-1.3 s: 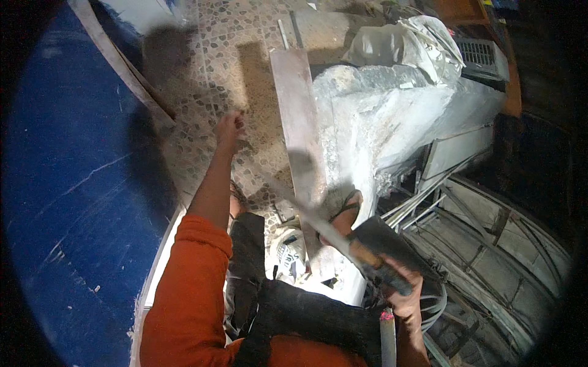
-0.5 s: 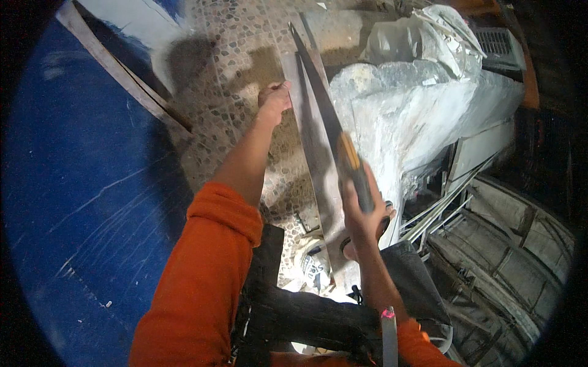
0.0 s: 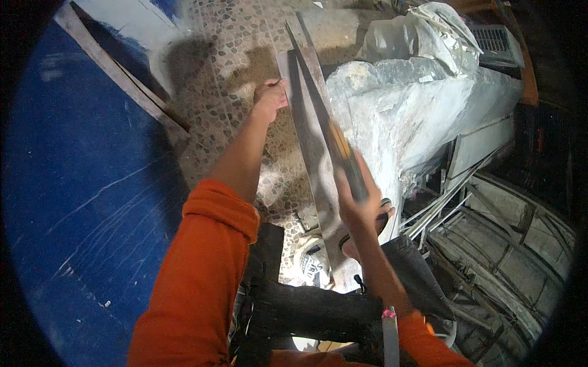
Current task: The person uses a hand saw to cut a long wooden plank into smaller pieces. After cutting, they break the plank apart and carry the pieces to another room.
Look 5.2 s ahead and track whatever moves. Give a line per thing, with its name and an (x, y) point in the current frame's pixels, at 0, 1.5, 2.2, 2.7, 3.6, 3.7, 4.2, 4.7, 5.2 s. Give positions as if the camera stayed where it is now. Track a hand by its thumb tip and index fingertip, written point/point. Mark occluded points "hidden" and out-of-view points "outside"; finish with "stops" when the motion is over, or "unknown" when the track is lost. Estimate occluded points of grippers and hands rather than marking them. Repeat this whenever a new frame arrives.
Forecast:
hand saw with black and yellow handle: (326, 119) (332, 127) (324, 42) (320, 40) (317, 63) (316, 43) (321, 48) (316, 49) (314, 51)
long wooden plank: (316, 161) (320, 162) (337, 161) (339, 160) (331, 163) (336, 162) (339, 163) stops
left hand: (285, 82)/(282, 83) (299, 115)/(282, 86) (305, 89)/(304, 91) (306, 89)/(304, 93) (300, 90)/(298, 90) (303, 84)/(302, 85) (306, 86)/(306, 89) (306, 85)/(304, 87) (307, 90)/(304, 93)
right hand: (341, 171)/(349, 153) (348, 180)/(359, 160) (330, 55)/(340, 52) (327, 63)/(334, 57) (329, 93)/(337, 84) (317, 61)/(328, 54) (323, 63)/(332, 62) (322, 71)/(334, 67) (326, 68)/(330, 71)

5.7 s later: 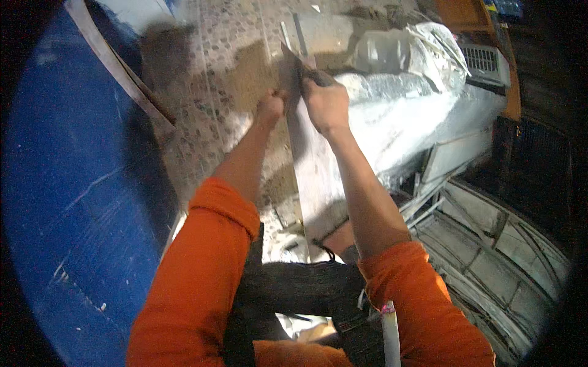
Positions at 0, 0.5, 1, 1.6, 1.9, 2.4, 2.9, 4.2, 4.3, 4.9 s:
hand saw with black and yellow handle: (304, 69) (306, 75) (310, 76) (306, 103) (317, 148) (303, 130) (308, 139) (309, 158) (320, 97) (306, 140)
long wooden plank: (316, 165) (313, 166) (316, 165) (307, 166) (301, 166) (297, 166) (299, 166) (297, 166) (321, 163) (299, 169)
left hand: (283, 88)/(282, 91) (285, 93)/(283, 96) (289, 87)/(287, 91) (285, 89)/(280, 93) (277, 81)/(275, 87) (269, 86)/(270, 92) (272, 86)/(271, 92) (273, 91)/(271, 100) (299, 84)/(296, 93) (273, 88)/(273, 92)
right hand: (308, 85)/(316, 82) (302, 88)/(310, 79) (309, 88)/(316, 84) (309, 124)/(318, 113) (331, 178)/(338, 162) (316, 160)/(322, 147) (317, 180)/(326, 161) (329, 190)/(334, 176) (313, 116)/(316, 107) (309, 159)/(318, 147)

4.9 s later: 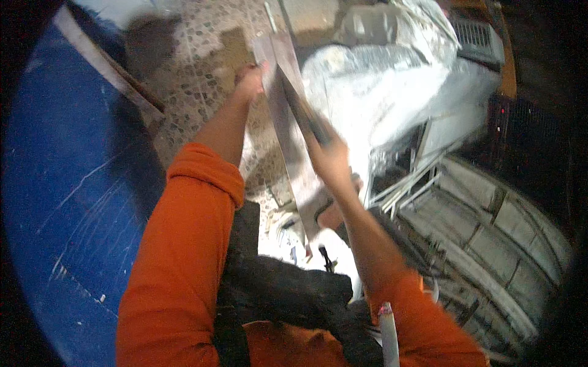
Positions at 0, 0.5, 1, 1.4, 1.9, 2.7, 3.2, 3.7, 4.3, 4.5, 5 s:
hand saw with black and yellow handle: (303, 110) (298, 100) (292, 107) (294, 82) (294, 93) (327, 188) (331, 195) (338, 199) (314, 150) (291, 102) (286, 93)
left hand: (269, 60)/(270, 65) (270, 65)/(267, 71) (259, 62)/(259, 66) (268, 56)/(265, 62) (261, 54)/(257, 58) (264, 61)/(259, 64) (265, 58)/(262, 63) (264, 60)/(262, 66) (267, 79)/(263, 81) (269, 84)/(264, 87) (263, 85)/(261, 89)
right hand: (307, 129)/(316, 118) (305, 125)/(315, 111) (299, 132)/(308, 115) (287, 95)/(298, 80) (291, 104)/(300, 90) (344, 239)/(353, 216) (348, 247)/(355, 226) (360, 260)/(368, 238) (327, 186)/(335, 167) (292, 116)/(299, 102) (285, 116)/(294, 102)

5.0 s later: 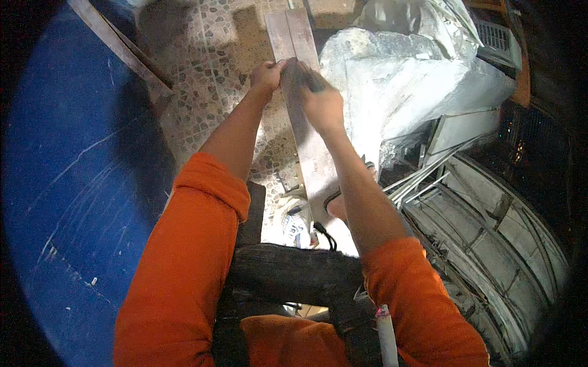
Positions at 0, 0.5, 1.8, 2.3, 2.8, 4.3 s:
hand saw with black and yellow handle: (309, 75) (311, 99) (347, 187) (343, 188) (343, 193) (344, 196)
right hand: (307, 98)/(316, 86) (318, 130)/(326, 114) (364, 233)/(372, 211) (366, 244)/(372, 223) (354, 246)/(366, 220) (361, 248)/(371, 227)

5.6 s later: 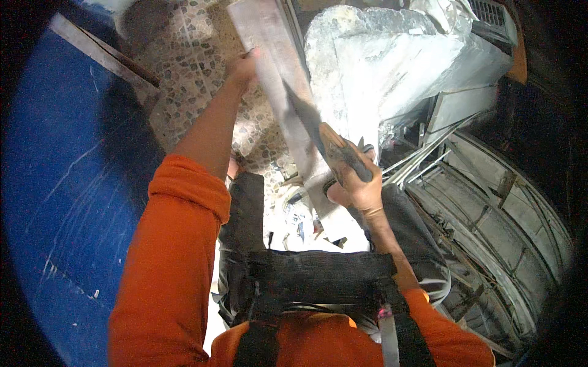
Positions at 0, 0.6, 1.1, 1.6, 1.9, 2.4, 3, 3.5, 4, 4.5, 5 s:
hand saw with black and yellow handle: (323, 136) (313, 121) (338, 180) (329, 160) (305, 86) (307, 91) (301, 100) (305, 100) (305, 88) (306, 96) (310, 99)
long wooden plank: (291, 110) (285, 91) (292, 93) (286, 96) (292, 96) (292, 96) (289, 101) (291, 98) stops
left hand: (263, 51)/(262, 56) (264, 64)/(260, 66) (267, 63)/(266, 66) (262, 68)/(259, 73) (270, 68)/(266, 73) (271, 69)/(268, 73) (262, 67)/(259, 70) (259, 68)/(258, 74) (271, 70)/(267, 73) stops
right hand: (343, 170)/(345, 154) (324, 160)/(329, 133) (355, 230)/(364, 209) (353, 209)/(361, 184) (306, 95)/(311, 83) (308, 105)/(315, 95) (300, 113)/(309, 106) (307, 121)/(315, 105) (299, 105)/(308, 92) (297, 104)/(306, 94) (307, 115)/(314, 107)

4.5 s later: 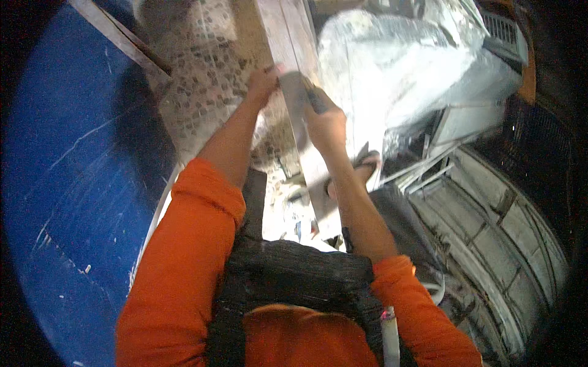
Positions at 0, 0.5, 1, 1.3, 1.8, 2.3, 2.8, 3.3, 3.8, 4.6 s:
hand saw with black and yellow handle: (313, 95) (317, 97) (315, 103) (348, 200) (348, 206) (347, 214) (346, 215) (345, 215) (324, 155) (341, 188)
left hand: (282, 67)/(279, 73) (282, 63)/(279, 69) (280, 66)/(273, 68) (273, 63)/(273, 68) (274, 65)/(272, 69) (277, 66)/(274, 71) (274, 63)/(272, 67) (271, 68)/(269, 72) (281, 116)/(281, 113) (282, 80)/(282, 85)
right hand: (304, 101)/(314, 92) (313, 112)/(321, 106) (310, 119)/(318, 108) (383, 244)/(380, 229) (371, 253)/(378, 231) (361, 265)/(370, 243) (369, 261)/(376, 242) (365, 268)/(373, 248) (327, 173)/(333, 158) (360, 244)/(371, 219)

